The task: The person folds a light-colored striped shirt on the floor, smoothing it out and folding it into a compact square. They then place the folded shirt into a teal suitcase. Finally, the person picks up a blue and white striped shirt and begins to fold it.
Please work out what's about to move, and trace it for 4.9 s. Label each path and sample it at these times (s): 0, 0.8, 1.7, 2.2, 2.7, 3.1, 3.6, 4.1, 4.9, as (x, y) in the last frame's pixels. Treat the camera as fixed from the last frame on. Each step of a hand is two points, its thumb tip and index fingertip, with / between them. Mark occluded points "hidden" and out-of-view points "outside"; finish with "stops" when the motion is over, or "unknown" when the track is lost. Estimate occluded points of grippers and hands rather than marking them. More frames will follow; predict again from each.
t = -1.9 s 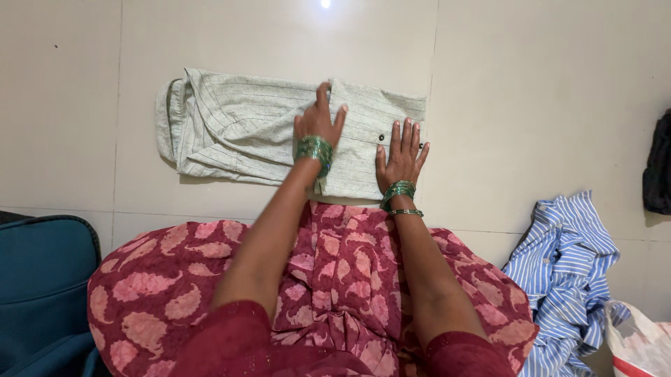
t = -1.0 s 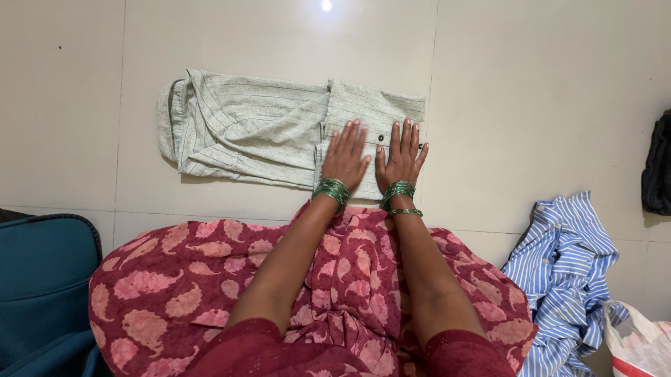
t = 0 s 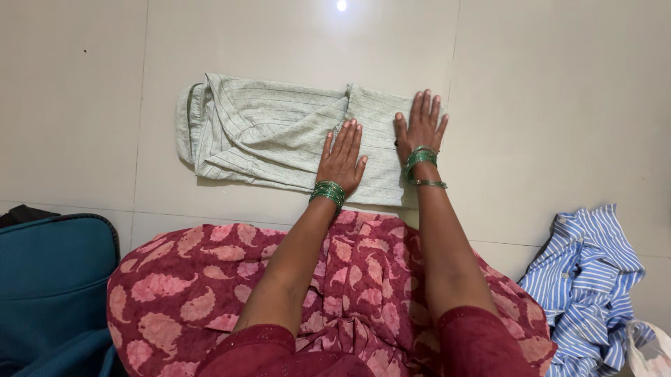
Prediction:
pale green striped shirt: (310, 139) (312, 140) (309, 140) (308, 139) (308, 139) (312, 137) (324, 129) (328, 119) (379, 112)
left hand: (365, 157)/(358, 125) (371, 159)/(359, 124) (366, 155)/(357, 122) (364, 153)/(357, 122) (335, 150)/(334, 120) (321, 160)/(331, 131) (339, 159)/(350, 131) (337, 148)/(344, 117) (360, 181)/(377, 158)
right hand: (399, 114)/(421, 93) (363, 119)/(371, 93) (365, 152)/(372, 125) (377, 155)/(384, 128) (378, 156)/(385, 128) (382, 149)/(388, 120) (387, 123)/(395, 98) (348, 116)/(365, 93) (380, 100)/(371, 68)

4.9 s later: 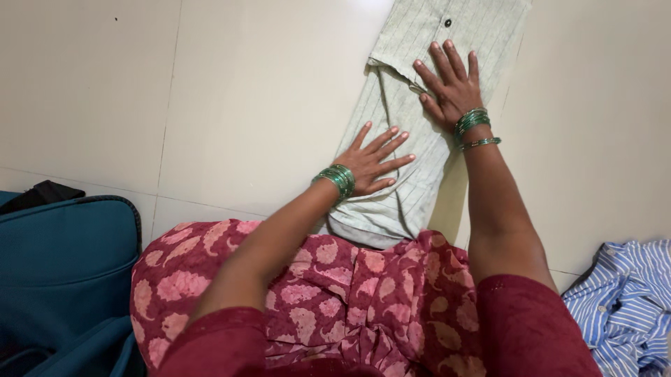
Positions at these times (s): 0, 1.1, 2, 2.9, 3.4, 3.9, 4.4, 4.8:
pale green striped shirt: (419, 110) (403, 130) (399, 124) (382, 182) (392, 127) (381, 156) (381, 176) (383, 175)
left hand: (394, 181)/(413, 158) (374, 198)/(365, 161) (347, 193)/(337, 184) (332, 228)/(339, 224) (353, 107)/(339, 106) (348, 190)/(336, 179) (365, 144)/(379, 125) (375, 137)/(373, 141)
right hand: (421, 97)/(415, 62) (399, 210)/(441, 192) (404, 211)/(406, 202) (412, 261)/(423, 219) (463, 120)/(446, 118) (413, 187)/(429, 174) (400, 186)/(404, 182) (402, 185)/(407, 182)

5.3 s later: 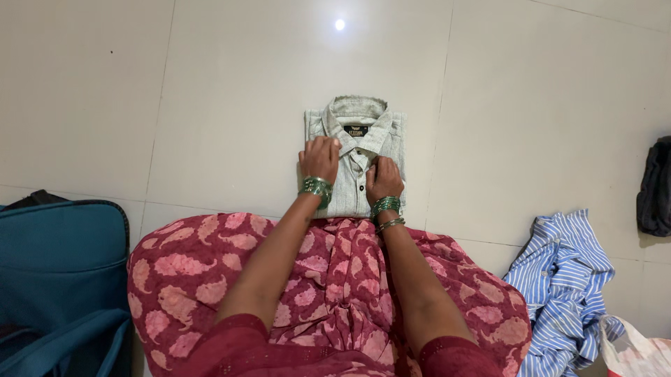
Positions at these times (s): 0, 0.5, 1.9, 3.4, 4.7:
left hand: (338, 146)/(337, 145) (344, 141)/(323, 110) (367, 171)/(364, 142) (354, 169)/(347, 135) (366, 167)/(362, 140)
right hand: (373, 167)/(376, 165) (373, 167)/(376, 164) (398, 137)/(408, 135) (356, 157)/(357, 133) (360, 154)/(370, 129)

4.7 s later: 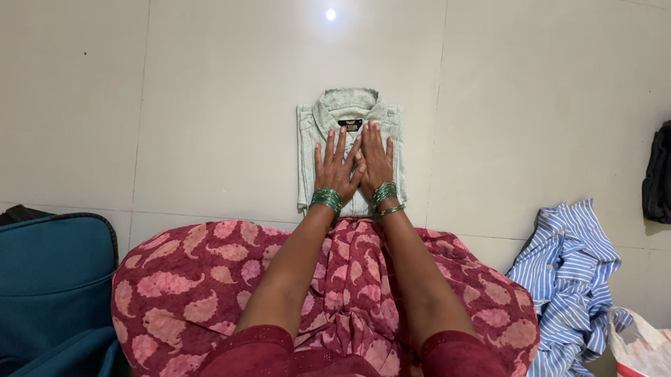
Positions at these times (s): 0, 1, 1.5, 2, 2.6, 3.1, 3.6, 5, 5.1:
left hand: (364, 164)/(358, 136) (357, 166)/(358, 134) (350, 162)/(337, 127) (352, 128)/(330, 97) (349, 119)/(337, 88) (353, 157)/(356, 131) stops
right hand: (357, 151)/(367, 124) (365, 147)/(370, 123) (354, 158)/(347, 137) (352, 160)/(346, 139) (352, 160)/(347, 136) (361, 154)/(363, 124) (358, 101)/(371, 77) (370, 116)/(389, 93) (381, 108)/(402, 88)

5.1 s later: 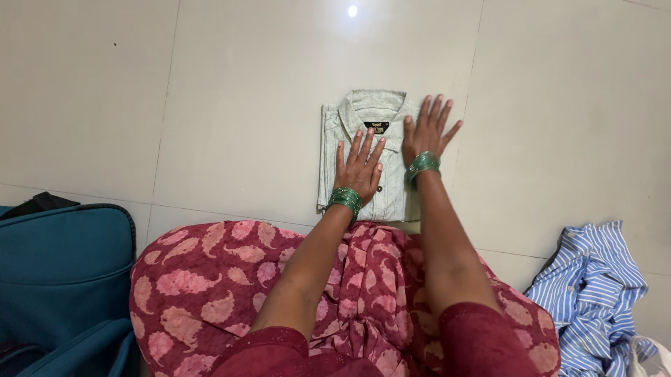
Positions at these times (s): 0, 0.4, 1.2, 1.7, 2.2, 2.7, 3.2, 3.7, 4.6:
left hand: (378, 165)/(383, 137) (376, 167)/(380, 138) (370, 157)/(361, 127) (354, 130)/(340, 100) (370, 182)/(357, 151) (357, 156)/(344, 128) (373, 189)/(369, 156) (372, 183)/(373, 153) (372, 182)/(375, 150)
right hand: (408, 117)/(431, 97) (380, 159)/(393, 131) (373, 160)/(371, 136) (372, 161)/(371, 135) (376, 160)/(371, 135) (376, 161)/(372, 136) (376, 158)/(371, 135) (376, 181)/(387, 158) (393, 131)/(416, 106)

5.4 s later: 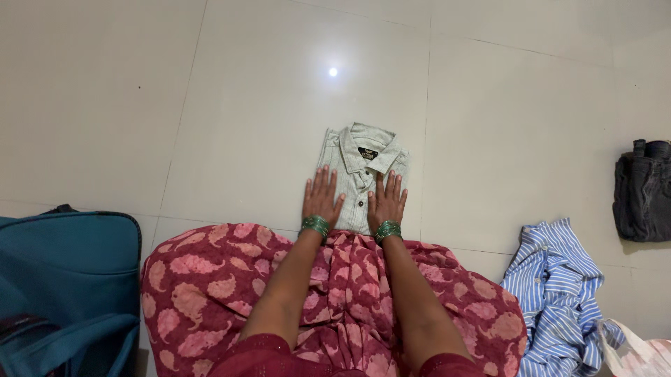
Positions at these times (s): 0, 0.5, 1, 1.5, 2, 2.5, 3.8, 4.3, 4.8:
pale green striped shirt: (361, 181) (361, 179) (358, 177) (360, 177) (368, 181) (373, 187) stops
left hand: (343, 194)/(334, 169) (344, 187)/(334, 159) (359, 201)/(348, 174) (361, 200)/(350, 172) (364, 202)/(359, 175) (363, 201)/(365, 170) (362, 185)/(359, 160) (362, 186)/(359, 161) (372, 172)/(370, 151)
right hand: (370, 192)/(381, 172) (370, 192)/(380, 172) (371, 183)/(386, 168) (394, 160)/(408, 139) (379, 171)/(383, 151) (389, 184)/(406, 171) (404, 170)/(417, 153) (381, 180)/(393, 163) (381, 180)/(393, 162)

